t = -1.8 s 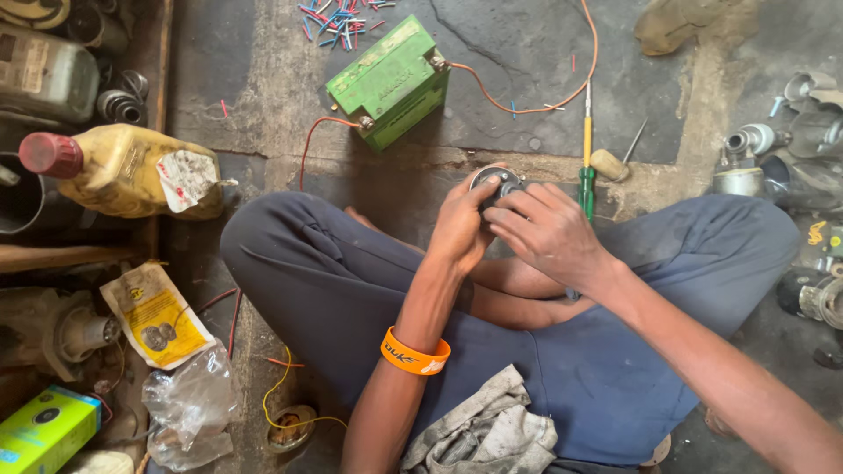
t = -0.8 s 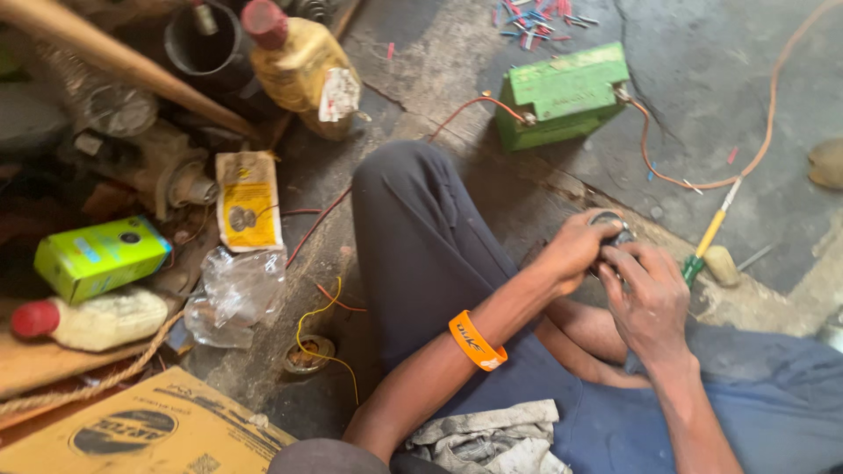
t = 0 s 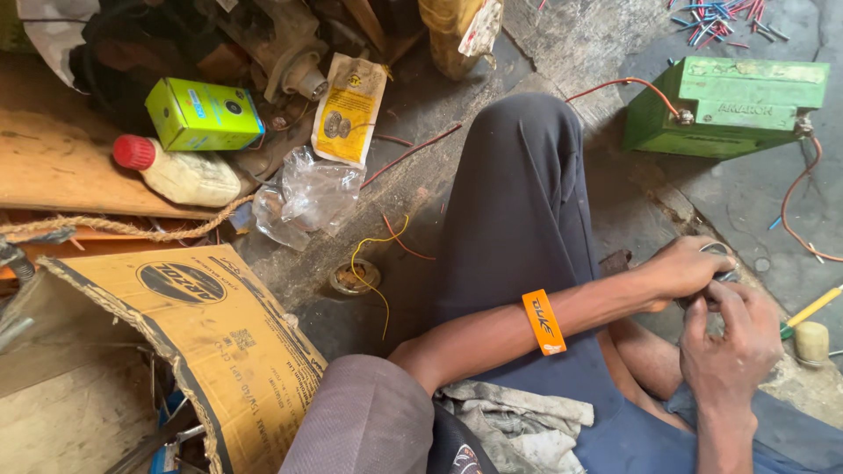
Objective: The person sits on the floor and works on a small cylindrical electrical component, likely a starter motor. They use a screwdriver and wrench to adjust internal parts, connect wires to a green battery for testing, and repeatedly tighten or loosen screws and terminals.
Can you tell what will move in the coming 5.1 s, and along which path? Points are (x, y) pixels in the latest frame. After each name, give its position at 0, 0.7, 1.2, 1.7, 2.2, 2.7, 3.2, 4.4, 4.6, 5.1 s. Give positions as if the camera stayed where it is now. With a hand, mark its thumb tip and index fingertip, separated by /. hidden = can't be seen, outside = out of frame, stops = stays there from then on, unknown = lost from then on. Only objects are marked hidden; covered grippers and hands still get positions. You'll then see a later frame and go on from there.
round metal horn: (714, 265) (704, 282) (705, 279) (709, 291) (707, 303) (708, 301) (725, 311) (724, 316) (723, 318) (695, 315)
small steel wrench: hidden hidden (683, 318) hidden hidden hidden outside outside (763, 341) (726, 307)
left hand: (734, 260)/(736, 267) (724, 257)/(726, 269) (726, 259)/(731, 263) (725, 265)/(720, 268) (750, 288)/(738, 287) (746, 283)/(729, 283) (764, 309)/(749, 293) (756, 318)/(748, 303) (754, 319)/(750, 303) (737, 330)/(739, 309)
right hand: (701, 305)/(706, 299) (830, 324)/(838, 317) (728, 330)/(733, 319) (674, 316)/(687, 306) (660, 307)/(681, 298) (682, 308)/(701, 298) outside outside/(830, 386) (767, 369)/(758, 363) (731, 339)/(721, 317)

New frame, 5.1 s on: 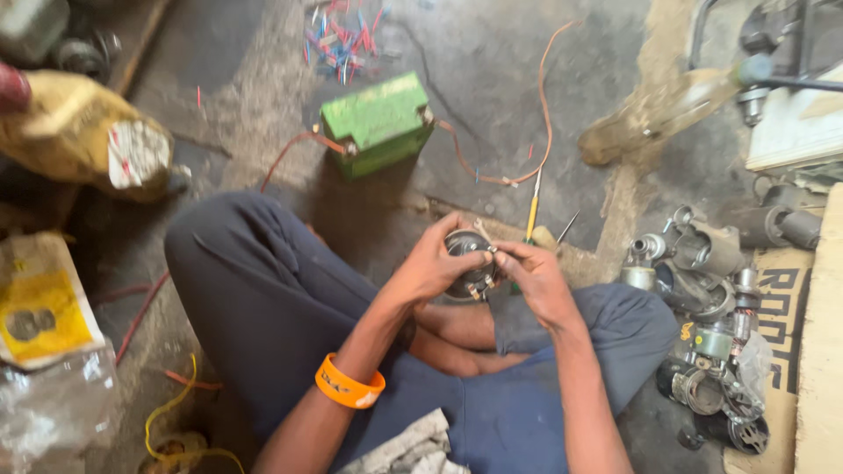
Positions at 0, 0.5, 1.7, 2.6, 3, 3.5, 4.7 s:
round metal horn: (469, 262) (476, 265) (422, 212) (474, 264) (477, 276) (472, 277) (476, 287)
left hand: (490, 258)/(482, 241) (494, 267)/(479, 246) (418, 192)/(415, 183) (476, 233)/(486, 236) (480, 251)/(490, 255) (481, 258)/(486, 254) (491, 268)/(491, 261)
right hand: (503, 259)/(490, 247) (502, 261)/(493, 251) (476, 275)/(473, 267) (511, 281)/(505, 243) (517, 289)/(507, 262) (510, 286)/(506, 263) (508, 287)/(507, 276)

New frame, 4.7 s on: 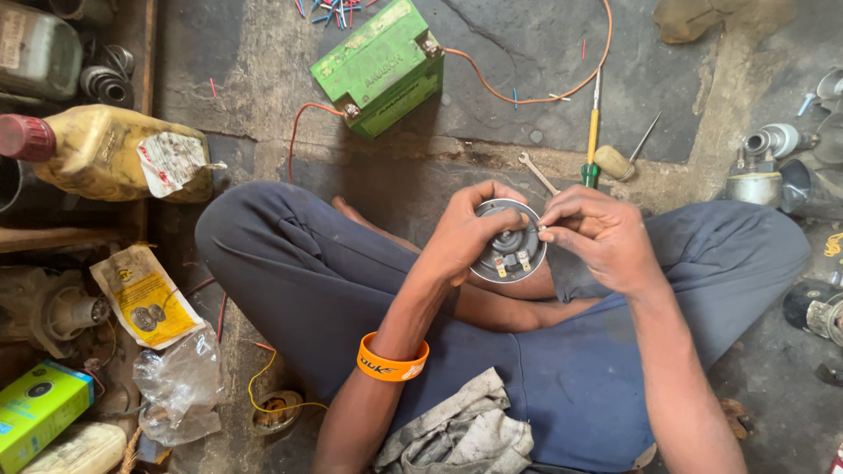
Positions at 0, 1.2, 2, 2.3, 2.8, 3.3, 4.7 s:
right hand: (545, 236)/(544, 224) (549, 236)/(542, 224) (549, 235)/(542, 222) (546, 239)/(546, 223) (548, 237)/(546, 224) (547, 236)/(547, 226) (550, 253)/(549, 223)

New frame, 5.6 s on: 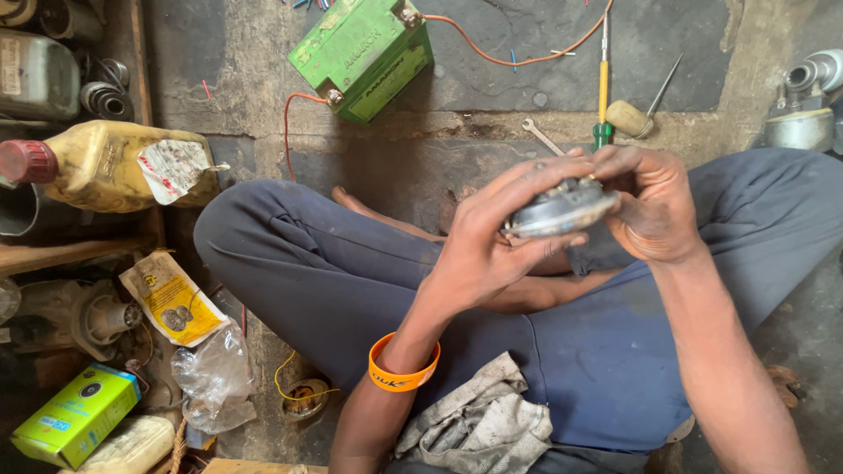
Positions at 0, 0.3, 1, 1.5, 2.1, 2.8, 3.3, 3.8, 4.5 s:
round metal horn: (560, 211) (544, 186) (526, 184) (513, 177) (518, 170) (518, 169) (507, 157) (494, 151) (479, 146)
screwdriver with green handle and yellow shaft: (603, 97) (603, 97) (603, 97) (603, 97) (603, 97) (603, 97) (603, 97) (641, 100) (578, 223)
left hand: (571, 245)/(573, 175) (562, 215)/(554, 144) (548, 207)/(547, 156) (528, 183)/(538, 161) (525, 173)/(537, 155) (525, 171)/(537, 158) (518, 157)/(524, 134) (504, 144)/(504, 118) (496, 139)/(479, 121)
right hand: (616, 203)/(597, 180) (584, 195)/(579, 162) (557, 195)/(564, 188) (546, 177)/(542, 195) (569, 153)/(559, 200) (567, 148)/(562, 196) (620, 123)/(648, 122) (663, 128)/(640, 133) (604, 266)/(605, 214)

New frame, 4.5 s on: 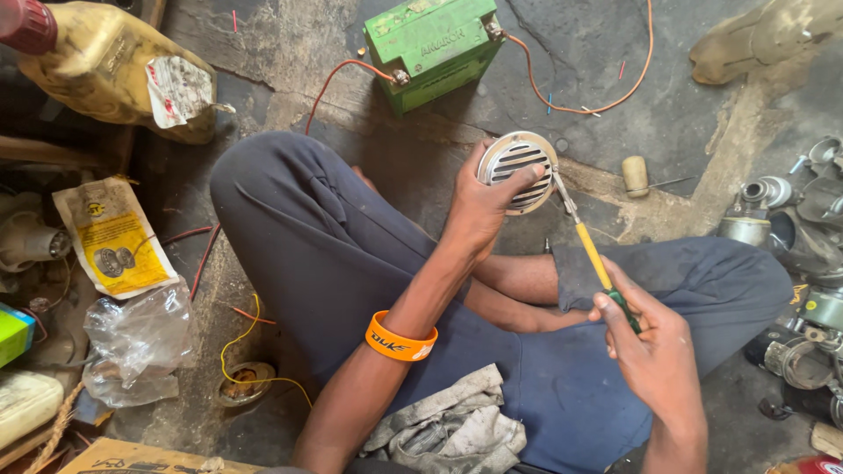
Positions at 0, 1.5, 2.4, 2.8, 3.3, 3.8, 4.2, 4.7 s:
round metal horn: (518, 174) (514, 201) (528, 207) (531, 211) (521, 257) (523, 278) (523, 278) (530, 210)
screwdriver with green handle and yellow shaft: (595, 261) (623, 301) (592, 281) (650, 304) (647, 327) (637, 325) (628, 327) (619, 311)
left hand: (538, 172)/(521, 153) (527, 208)/(541, 192) (542, 202)/(558, 202) (544, 214)/(558, 203) (531, 276)/(541, 261) (530, 301)/(540, 296) (531, 297)/(544, 291) (534, 194)/(557, 201)
right hand: (599, 304)/(603, 260) (651, 338)/(640, 296) (601, 317)/(601, 282) (669, 341)/(665, 298) (681, 357)/(662, 319) (671, 350)/(643, 319) (658, 349)/(635, 321) (633, 349)/(627, 318)

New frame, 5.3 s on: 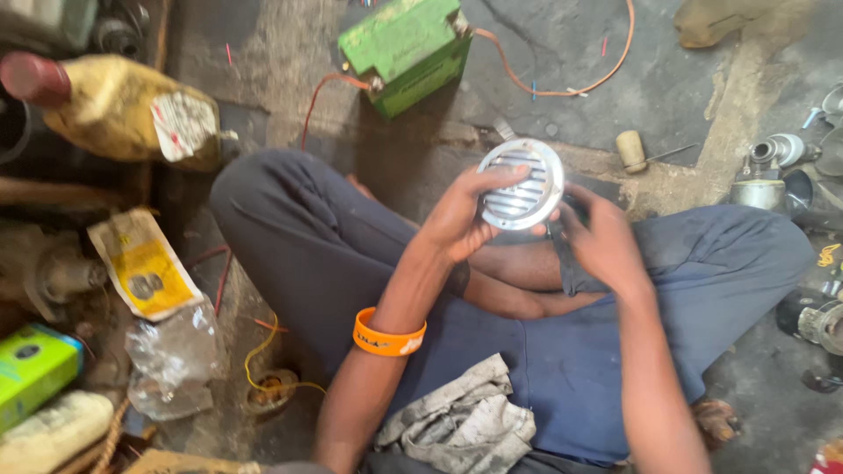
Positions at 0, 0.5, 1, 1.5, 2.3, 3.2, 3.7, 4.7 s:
round metal horn: (519, 184) (519, 182) (489, 157) (484, 155) (553, 197) (581, 246) (582, 248) (579, 257)
small steel wrench: (538, 169) (538, 169) (538, 169) (538, 169) hidden (653, 214) (656, 213) (672, 225)
screwdriver with green handle and yellow shaft: (551, 221) (513, 166) stops
left hand: (520, 169)/(547, 169) (531, 179)/(534, 155) (516, 165)/(493, 144) (511, 170)/(490, 140) (545, 217)/(560, 167) (565, 263)/(602, 227) (574, 267)/(599, 238) (592, 273)/(599, 243)
right hand: (561, 207)/(561, 190) (540, 203)/(540, 185) (550, 202)/(545, 183) (581, 189)/(582, 181) (567, 169)/(575, 153) (642, 232)/(658, 211) (646, 234)/(662, 214) (641, 244)/(651, 231)

